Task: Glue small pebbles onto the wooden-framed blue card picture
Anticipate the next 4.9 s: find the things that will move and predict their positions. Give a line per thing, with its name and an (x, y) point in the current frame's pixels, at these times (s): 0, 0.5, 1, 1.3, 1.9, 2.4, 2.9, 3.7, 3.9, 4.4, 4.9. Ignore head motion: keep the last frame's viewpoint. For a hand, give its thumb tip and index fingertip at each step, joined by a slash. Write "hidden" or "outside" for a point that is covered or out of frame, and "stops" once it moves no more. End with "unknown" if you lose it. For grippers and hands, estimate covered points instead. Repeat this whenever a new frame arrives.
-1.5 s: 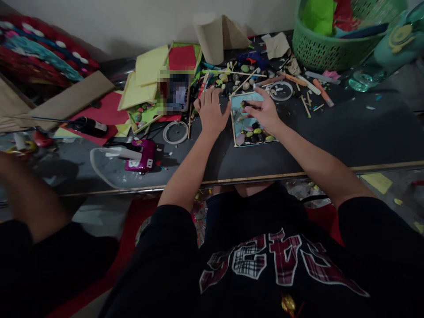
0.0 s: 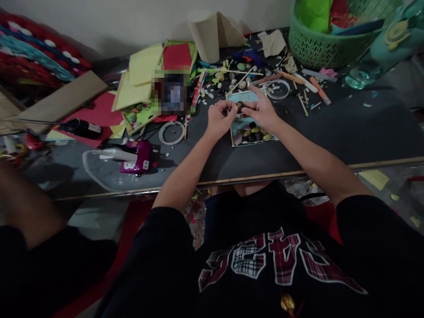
left hand: (239, 105)/(235, 111) (215, 94)/(220, 95) (227, 100)/(225, 99) (240, 110)/(239, 99) (244, 113)/(238, 105) (245, 113)/(237, 111) (242, 113)/(237, 104) (241, 111)/(235, 113) (240, 111)/(234, 112) (242, 114)/(237, 113) (240, 111)/(236, 110)
right hand: (236, 105)/(244, 85) (241, 95)/(244, 85) (241, 99)/(243, 87) (239, 101)/(244, 88) (237, 104)/(243, 89) (237, 107)/(243, 90) (238, 107)/(243, 88) (242, 115)/(243, 83) (243, 114)/(242, 81) (243, 118)/(238, 85) (236, 111)/(244, 83)

